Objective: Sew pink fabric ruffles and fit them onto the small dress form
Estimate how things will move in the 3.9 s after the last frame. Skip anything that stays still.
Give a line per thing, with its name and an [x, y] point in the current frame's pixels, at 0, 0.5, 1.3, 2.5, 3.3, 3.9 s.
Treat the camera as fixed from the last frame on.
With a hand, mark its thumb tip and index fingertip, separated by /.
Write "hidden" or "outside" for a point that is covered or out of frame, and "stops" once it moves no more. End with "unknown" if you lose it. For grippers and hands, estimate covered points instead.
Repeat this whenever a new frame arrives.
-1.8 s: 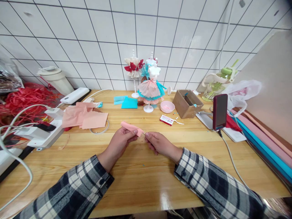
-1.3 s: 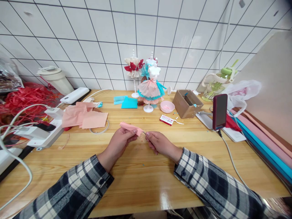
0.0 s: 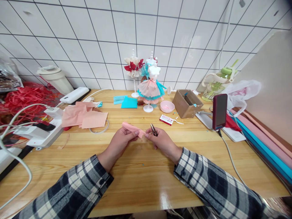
black thread snips: [154, 130] [153, 131] [153, 131] [143, 137] stops
right hand: [144, 134]/[146, 135] [143, 136]/[146, 138] [144, 135]/[145, 136] [143, 136]/[141, 144] [143, 136]/[143, 147] [141, 137]/[145, 147]

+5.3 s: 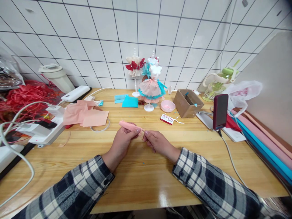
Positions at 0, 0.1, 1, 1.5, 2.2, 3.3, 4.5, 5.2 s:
left hand: [141, 129]/[139, 131] [141, 129]/[138, 131] [141, 130]/[137, 127] [141, 130]/[137, 127] [140, 129]/[135, 126] [141, 130]/[137, 129] [142, 131]/[138, 129] [140, 130]/[136, 127]

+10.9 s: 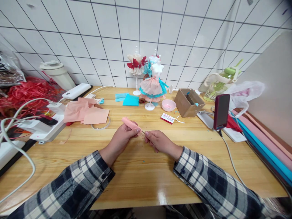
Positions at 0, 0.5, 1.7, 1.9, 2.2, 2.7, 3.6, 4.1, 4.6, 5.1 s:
folded pink fabric strip: [131, 125] [131, 125] [131, 124] [134, 126] [135, 127] [133, 125] [132, 124] [132, 124] [131, 124] [131, 141]
black thread snips: [146, 135] [146, 135] [147, 132] [152, 131] [151, 132] [153, 132] [146, 134] [145, 135] [147, 134] [155, 136]
left hand: [141, 129]/[137, 129] [142, 130]/[138, 128] [142, 129]/[137, 129] [144, 132]/[139, 127] [145, 133]/[139, 128] [142, 130]/[137, 127] [142, 128]/[138, 128] [142, 129]/[137, 128] [142, 129]/[137, 128] [145, 143]/[140, 141]
right hand: [144, 132]/[146, 142] [145, 131]/[145, 142] [146, 128]/[144, 139] [143, 133]/[144, 137] [143, 136]/[144, 139] [151, 124]/[146, 135] [145, 131]/[146, 142] [145, 131]/[146, 142] [146, 129]/[148, 141] [149, 128]/[147, 141]

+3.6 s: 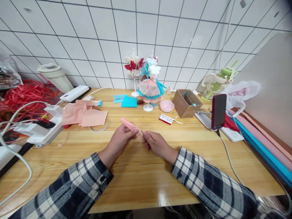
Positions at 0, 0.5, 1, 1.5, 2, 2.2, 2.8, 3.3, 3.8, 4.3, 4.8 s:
folded pink fabric strip: [130, 125] [130, 126] [130, 125] [130, 142] [139, 127] [141, 124] [129, 122] [132, 123] [132, 123] [132, 123] [130, 121]
black thread snips: [144, 136] [144, 136] [145, 135] [153, 137] [159, 125] [156, 128] [149, 131] [145, 135] stops
left hand: [140, 130]/[136, 130] [140, 130]/[135, 129] [140, 130]/[135, 130] [143, 144]/[138, 142] [144, 142]/[143, 120] [142, 132]/[145, 127] [136, 127]/[134, 126] [138, 129]/[137, 126] [139, 129]/[137, 126] [139, 129]/[136, 127] [136, 127]/[135, 125]
right hand: [143, 132]/[145, 143] [143, 132]/[145, 144] [144, 131]/[147, 143] [147, 129]/[145, 142] [149, 129]/[150, 129] [146, 129]/[147, 130] [149, 127]/[144, 134] [145, 130]/[144, 142] [144, 131]/[145, 141] [144, 131]/[146, 141] [143, 131]/[144, 143]

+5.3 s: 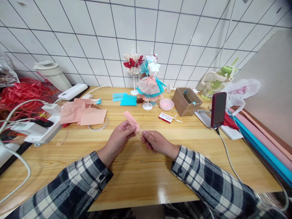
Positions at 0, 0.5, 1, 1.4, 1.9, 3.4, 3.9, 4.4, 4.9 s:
folded pink fabric strip: [132, 121] [132, 121] [132, 120] [119, 114] [109, 114] [112, 115] stops
black thread snips: [143, 134] [142, 135] [153, 124] [159, 123] stops
left hand: [138, 127]/[136, 126] [137, 127]/[135, 125] [138, 128]/[135, 124] [126, 121]/[123, 120] [115, 116]/[112, 118] [118, 119]/[115, 119] stops
right hand: [142, 130]/[144, 142] [141, 132]/[145, 143] [152, 127]/[151, 121] [142, 136]/[143, 124] [136, 140]/[141, 124] [133, 143]/[134, 143] [185, 93]/[182, 95] [176, 114]/[169, 106] [146, 149]/[143, 137]

